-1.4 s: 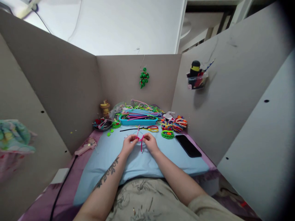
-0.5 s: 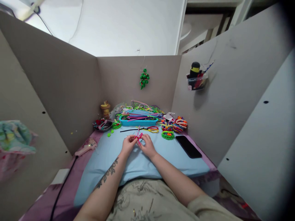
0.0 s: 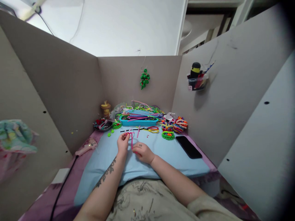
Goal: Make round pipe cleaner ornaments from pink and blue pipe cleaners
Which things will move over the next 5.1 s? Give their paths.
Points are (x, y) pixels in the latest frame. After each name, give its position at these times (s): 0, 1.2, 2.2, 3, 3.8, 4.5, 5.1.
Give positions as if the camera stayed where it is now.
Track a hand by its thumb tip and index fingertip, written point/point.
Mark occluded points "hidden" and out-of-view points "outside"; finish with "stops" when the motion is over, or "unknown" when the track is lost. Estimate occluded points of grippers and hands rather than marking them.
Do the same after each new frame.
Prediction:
pink pipe cleaner ornament: (131, 136) (140, 139) (139, 138) (139, 139) (141, 137) (140, 138) (141, 139)
left hand: (129, 134)/(127, 133) (140, 140)/(139, 139) (137, 138)/(135, 137) (138, 140)/(137, 138) stops
right hand: (136, 153)/(130, 153) (142, 139)/(141, 139) (139, 142)/(138, 143) (141, 141)/(141, 142) (144, 138)/(144, 139) (145, 139)/(145, 134) (147, 138)/(145, 137)

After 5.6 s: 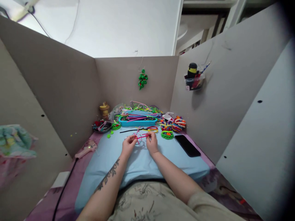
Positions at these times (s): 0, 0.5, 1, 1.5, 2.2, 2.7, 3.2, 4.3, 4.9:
right hand: (148, 136)/(147, 135) (147, 136)/(147, 136) (143, 139)/(144, 139) (143, 139)/(144, 139) (145, 135)/(146, 135) (144, 135)/(146, 134) (140, 141)/(141, 140) (141, 144)/(139, 140) (139, 143)/(138, 144)

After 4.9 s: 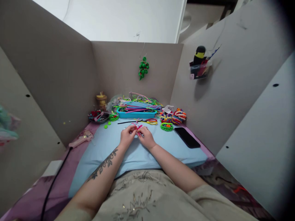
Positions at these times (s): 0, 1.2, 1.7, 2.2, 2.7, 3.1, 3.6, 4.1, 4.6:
right hand: (138, 133)/(137, 133) (141, 129)/(141, 129) (140, 129)/(139, 130) (140, 130)/(140, 132) (137, 134)/(137, 132) (143, 129)/(142, 130) (140, 130)/(140, 130) stops

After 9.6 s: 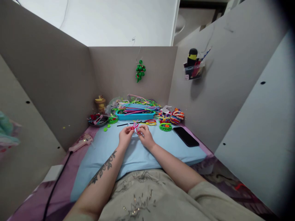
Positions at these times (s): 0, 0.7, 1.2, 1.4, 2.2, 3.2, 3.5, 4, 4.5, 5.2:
left hand: (135, 130)/(133, 127) (133, 129)/(132, 127) (137, 132)/(137, 130) (137, 132)/(137, 131) (136, 131)/(134, 129) (134, 132)/(135, 127) (134, 132)/(135, 126) (139, 135)/(140, 134) (138, 135)/(139, 135) (137, 132)/(136, 128)
right hand: (139, 134)/(136, 133) (141, 132)/(137, 129) (140, 130)/(138, 130) (140, 131)/(138, 131) (138, 134)/(137, 131) (139, 132)/(138, 130) (139, 131)/(140, 133) (143, 127)/(144, 132) (141, 128)/(143, 132) (139, 131)/(140, 133)

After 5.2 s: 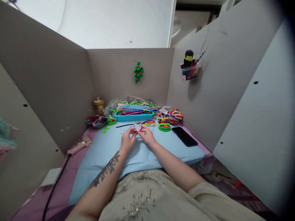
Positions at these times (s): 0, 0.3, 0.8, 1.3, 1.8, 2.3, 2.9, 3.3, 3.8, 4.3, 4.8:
left hand: (136, 133)/(135, 129) (135, 133)/(135, 131) (134, 133)/(134, 132) (134, 134)/(135, 132) (134, 132)/(134, 130) (135, 131)/(133, 130) (132, 129)/(129, 128) (136, 132)/(134, 131) (137, 133)/(135, 131) (137, 134)/(135, 132) (138, 134)/(137, 133)
right hand: (138, 132)/(139, 134) (145, 130)/(144, 126) (143, 131)/(139, 130) (142, 132)/(139, 131) (138, 134)/(138, 130) (137, 134)/(140, 124) (135, 140)/(131, 140) (138, 132)/(139, 131) stops

